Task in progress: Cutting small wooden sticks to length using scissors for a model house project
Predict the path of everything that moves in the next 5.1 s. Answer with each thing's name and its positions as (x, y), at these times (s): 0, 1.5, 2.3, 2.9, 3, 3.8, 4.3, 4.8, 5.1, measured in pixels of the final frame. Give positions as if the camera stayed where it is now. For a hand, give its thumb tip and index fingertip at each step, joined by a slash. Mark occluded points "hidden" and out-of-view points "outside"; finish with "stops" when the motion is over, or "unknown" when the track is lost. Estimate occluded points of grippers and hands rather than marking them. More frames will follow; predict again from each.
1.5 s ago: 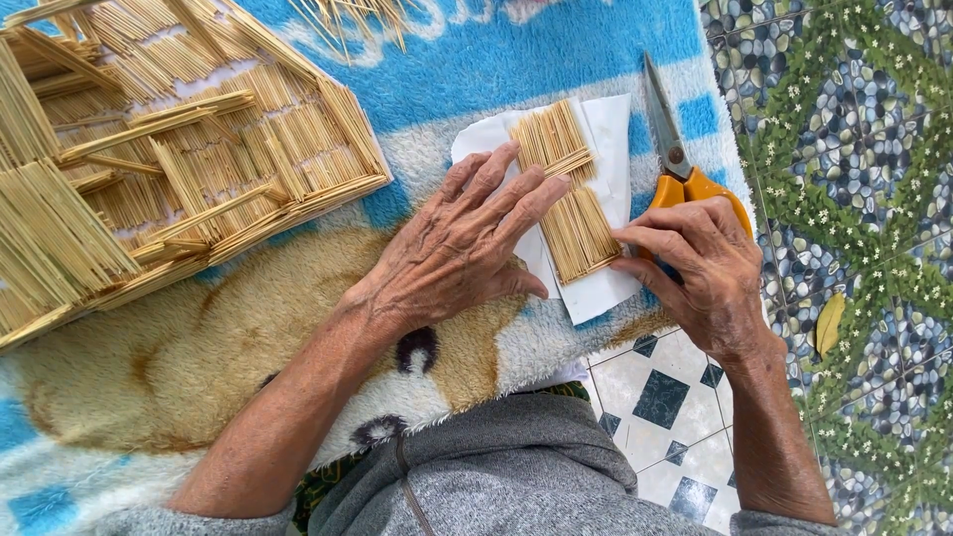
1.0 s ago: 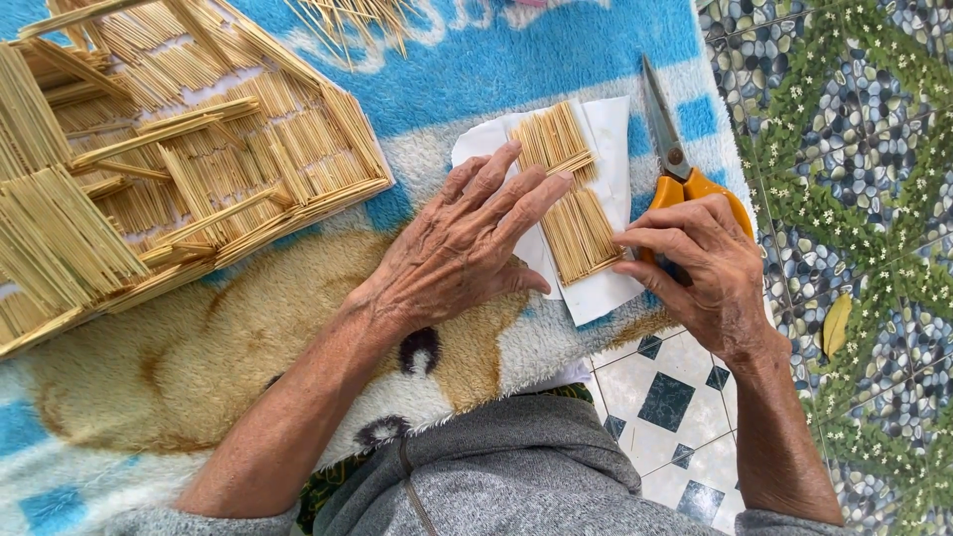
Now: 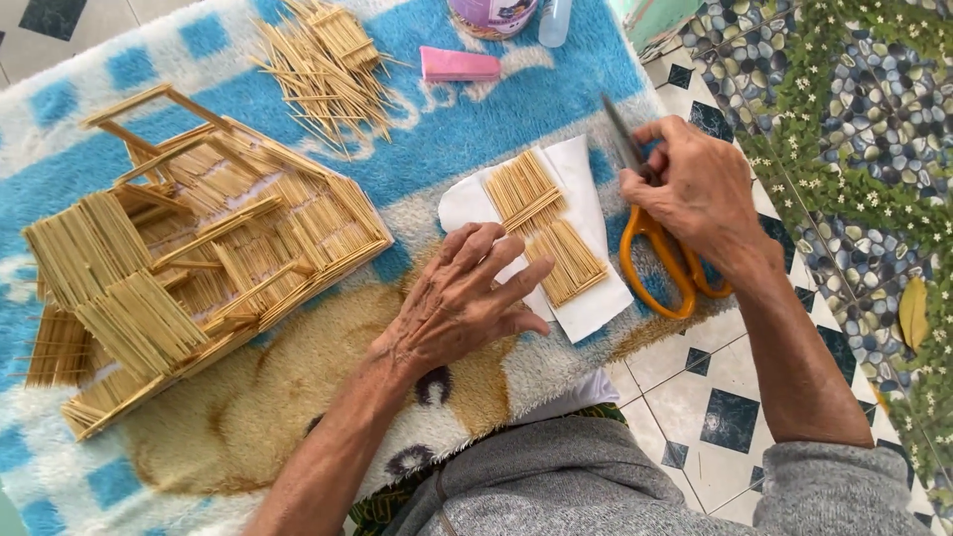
orange-handled scissors: (655, 208) (576, 226) (613, 219) (637, 192) (635, 190) (631, 189) (651, 197) (713, 167) (629, 212)
left hand: (553, 329)/(550, 258) (517, 279)/(517, 204) (504, 271)/(506, 199) (501, 272)/(506, 199) (501, 271)/(505, 199) (510, 268)/(532, 223) (532, 297)/(548, 241) (529, 297)/(534, 236) (535, 303)/(504, 200)
right hand: (628, 174)/(644, 149) (618, 212)/(614, 185) (659, 206)/(663, 194) (624, 154)/(617, 122) (625, 164)/(622, 137) (611, 241)/(619, 208) (627, 160)/(636, 137) (698, 115)/(716, 98) (674, 182)/(694, 149)

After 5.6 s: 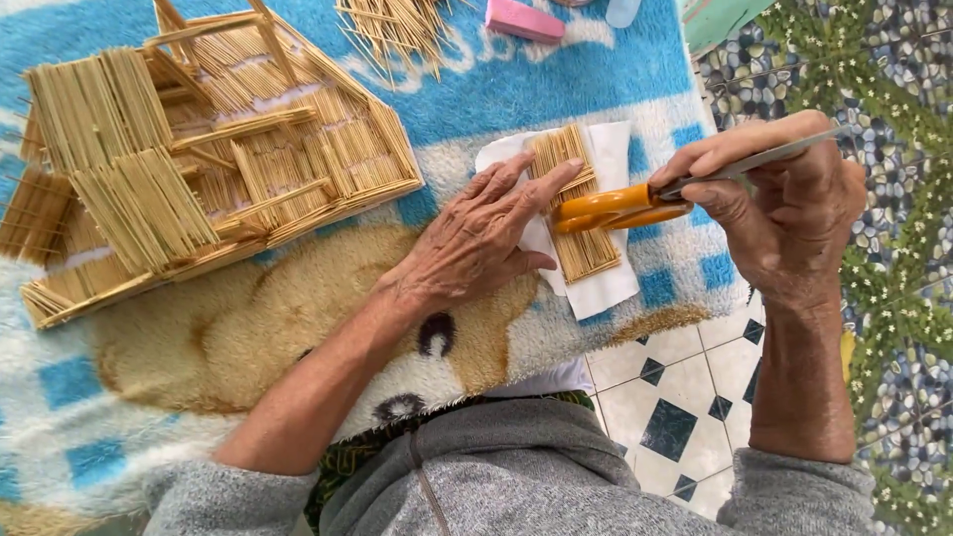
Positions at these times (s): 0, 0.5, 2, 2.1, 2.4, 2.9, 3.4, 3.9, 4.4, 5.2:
orange-handled scissors: (663, 194) (662, 213) (685, 245) (721, 219) (696, 185) (671, 185) (684, 187) (691, 192) (734, 217) (724, 215)
left hand: (552, 267)/(566, 168) (549, 260)/(563, 207) (544, 248)/(558, 227) (544, 248)/(557, 229) (547, 238)/(561, 221) (568, 284)/(578, 233) (559, 277)/(573, 236) (560, 274)/(576, 236) (556, 256)/(577, 233) (536, 228)/(583, 231)
right hand: (699, 185)/(709, 153) (703, 219)/(714, 199) (730, 256)/(741, 246) (772, 231)/(786, 230) (742, 178)/(770, 164) (708, 180)/(735, 161) (722, 180)/(751, 166) (729, 190)/(757, 171) (784, 220)/(805, 213) (776, 211)/(794, 203)

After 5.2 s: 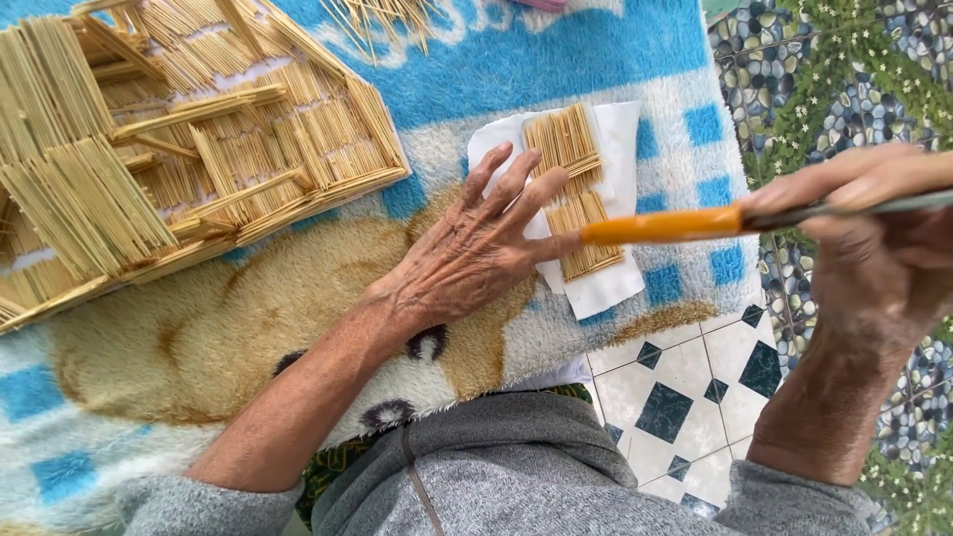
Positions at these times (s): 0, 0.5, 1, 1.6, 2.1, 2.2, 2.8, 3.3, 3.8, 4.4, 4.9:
orange-handled scissors: (749, 220) hidden hidden (829, 115) (688, 182) (678, 188) stops
left hand: (535, 225)/(587, 230) (524, 233)/(582, 233) (520, 231)/(583, 233) (518, 231)/(577, 234) (516, 231)/(580, 234) (518, 230)/(579, 232) (510, 218)/(565, 173) (508, 211)/(554, 176) (507, 210)/(549, 171) (501, 200)/(545, 165) (494, 191)/(530, 117)
right hand: (807, 215)/(829, 206) (708, 88)/(738, 60) (696, 87)/(721, 62) (838, 28)/(826, 9) (665, 142)/(675, 109) (656, 148)/(660, 134) (618, 271)/(625, 233) (615, 263)/(621, 231) (616, 258)/(623, 223) (625, 167)/(618, 152) (592, 162)/(595, 148)

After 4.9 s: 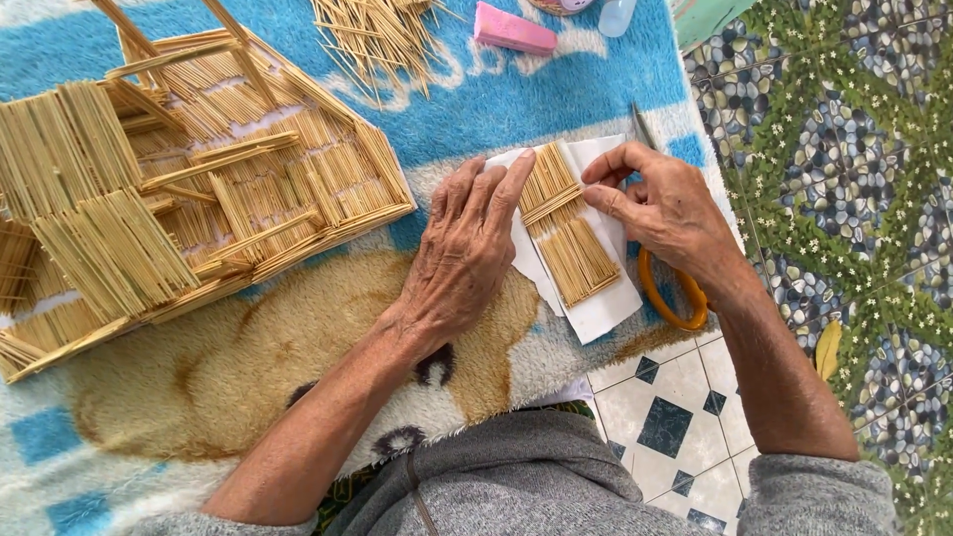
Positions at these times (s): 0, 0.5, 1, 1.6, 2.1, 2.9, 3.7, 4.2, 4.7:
narrow white paper strip: (573, 243) (577, 241) (571, 246) (584, 240) (503, 111) (198, 162) (218, 186) (223, 195) (219, 202)
stick panel with wide crossbar: (546, 185) (548, 186) (549, 191) (564, 180) (483, 14) (119, 70) (140, 105) (144, 117) (145, 127)
stick panel with thin end crossbar: (578, 261) (580, 259) (577, 267) (588, 264) (510, 161) (214, 199) (230, 223) (234, 231) (230, 238)
left hand: (496, 221)/(528, 154) (498, 222)/(527, 153) (497, 221)/(527, 150) (494, 212)/(522, 142) (530, 245)/(542, 214) (548, 273)/(541, 244) (545, 271)/(534, 252) (546, 270)/(538, 251) (551, 269)/(555, 237)
right hand: (586, 192)/(588, 178) (579, 160)/(577, 141) (575, 170)/(575, 152) (597, 174)/(587, 165) (531, 30)/(522, 16) (202, 70)/(225, 76) (217, 98)/(241, 100) (223, 116)/(239, 109) (224, 123)/(238, 110)

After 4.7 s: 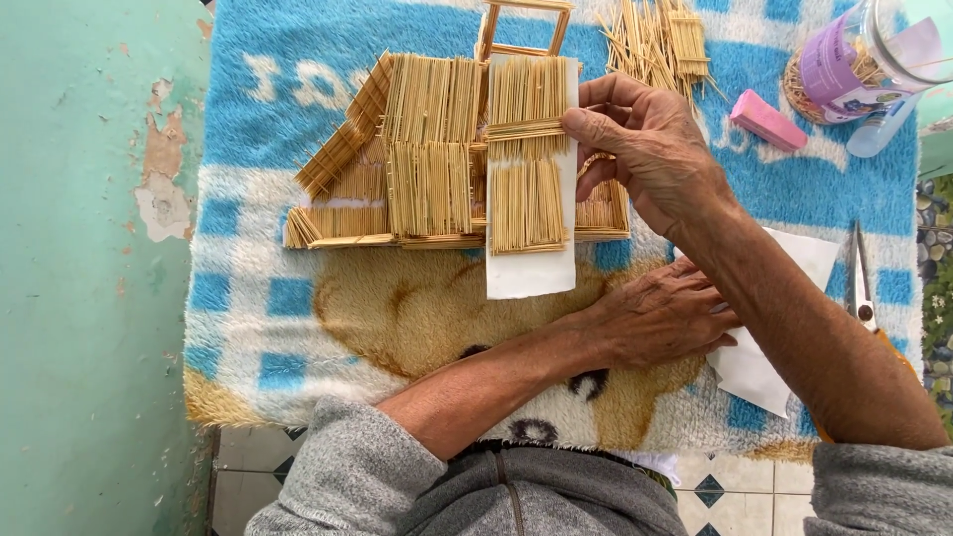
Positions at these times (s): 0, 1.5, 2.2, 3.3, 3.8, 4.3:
left hand: (737, 338)/(753, 312) (733, 335)/(728, 319) (733, 334)/(725, 320) (732, 334)/(709, 327) (731, 341)/(721, 323) (727, 334)/(716, 323)
right hand: (566, 122)/(570, 116) (574, 129)/(573, 118) (567, 122)/(568, 119) (568, 114)/(568, 108) (584, 106)/(570, 103) (599, 139)/(585, 126)

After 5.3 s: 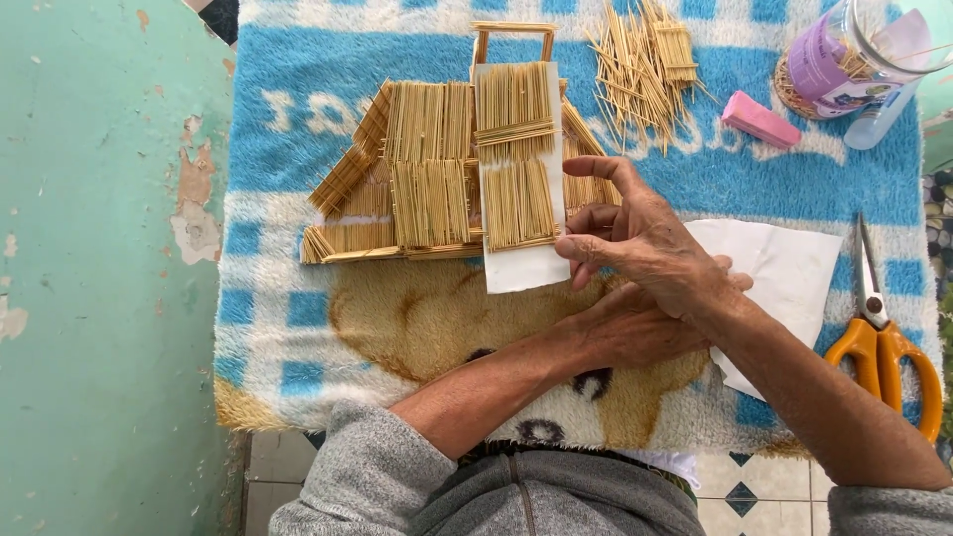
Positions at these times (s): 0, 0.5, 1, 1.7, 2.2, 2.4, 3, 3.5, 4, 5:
narrow white paper strip: (521, 177) (526, 175) (644, 208) (742, 321) (728, 312) stops
stick panel with wide crossbar: (514, 110) (514, 107) (634, 127) (743, 259) stops
stick panel with thin end crossbar: (520, 204) (524, 201) (643, 204) (735, 338) (721, 332) (721, 332) (721, 332) (716, 341) (725, 353) (769, 317)
left hand: (727, 331)/(739, 291) (733, 340)/(746, 285) (721, 304)/(714, 304) (694, 251)/(718, 240) (725, 257)/(758, 255) (720, 257)/(751, 254) (692, 270)/(730, 267) stops
right hand: (558, 245)/(569, 169) (568, 244)/(562, 181) (693, 264)/(675, 207) (798, 386)/(791, 331) (759, 357)/(779, 311) (743, 361)/(767, 298) (739, 363)/(758, 298) (740, 368)/(760, 311) (756, 349)/(775, 323) (808, 326)/(823, 318)

